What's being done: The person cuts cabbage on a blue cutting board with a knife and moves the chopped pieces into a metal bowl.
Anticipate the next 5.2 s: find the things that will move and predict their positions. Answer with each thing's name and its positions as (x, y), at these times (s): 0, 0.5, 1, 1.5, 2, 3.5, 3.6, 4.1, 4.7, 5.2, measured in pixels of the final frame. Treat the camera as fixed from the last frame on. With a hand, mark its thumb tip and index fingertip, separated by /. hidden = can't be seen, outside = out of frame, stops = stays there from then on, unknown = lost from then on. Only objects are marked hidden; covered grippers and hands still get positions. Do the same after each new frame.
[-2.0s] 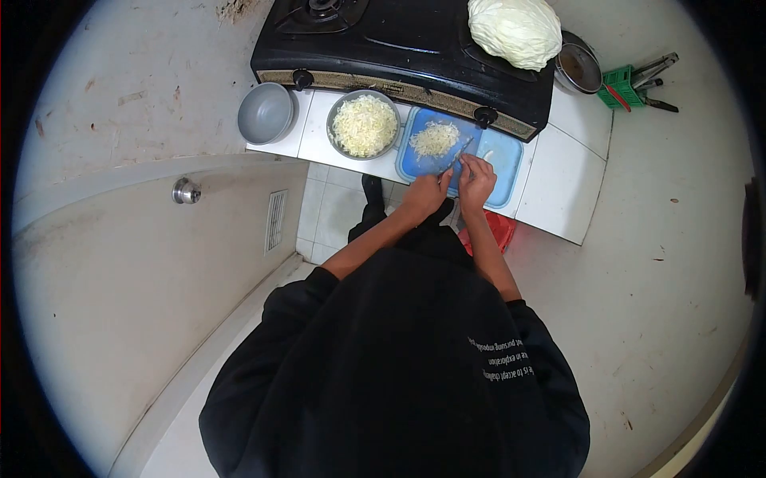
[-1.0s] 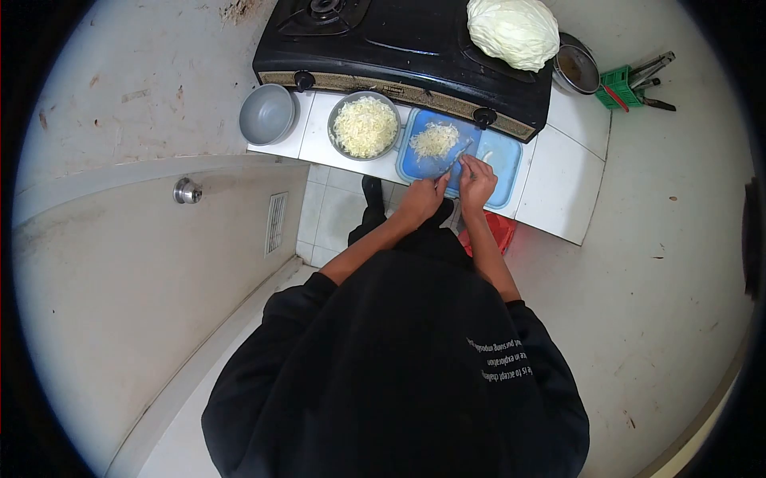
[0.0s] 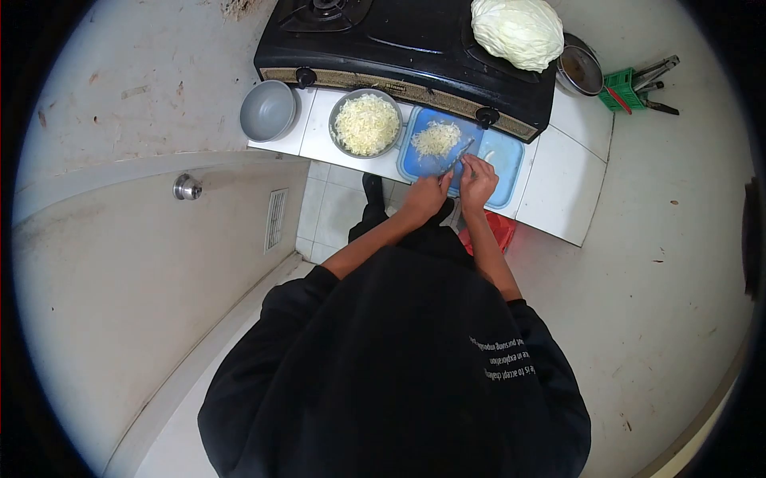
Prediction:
left hand: (452, 173)/(440, 186) (443, 175)/(431, 190) (451, 179)/(437, 190) (452, 177)/(438, 190) (453, 172)/(438, 185) (449, 178)/(434, 192) (450, 178)/(434, 190) (451, 174)/(437, 185) (448, 178)/(432, 190) (444, 183)/(423, 187)

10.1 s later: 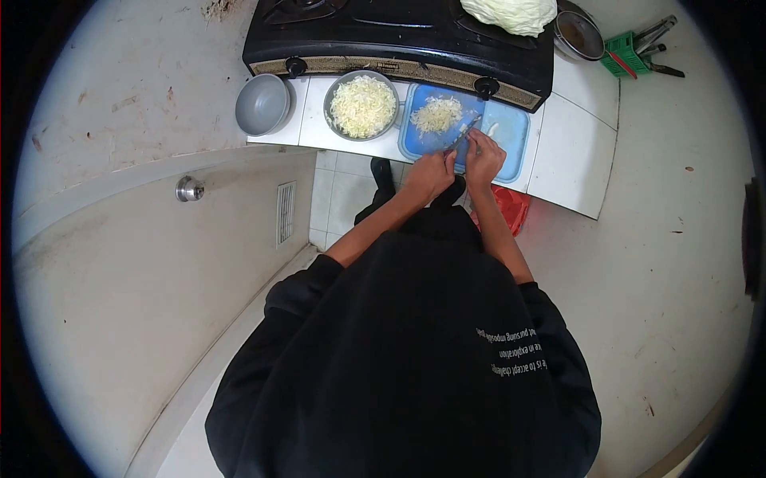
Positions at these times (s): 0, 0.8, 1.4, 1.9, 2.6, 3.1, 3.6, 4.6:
left hand: (453, 153)/(441, 164) (448, 157)/(436, 167) (454, 153)/(441, 164) (455, 154)/(443, 163) (450, 154)/(437, 164) (447, 157)/(433, 165) (441, 160)/(425, 166) (448, 158)/(435, 164)

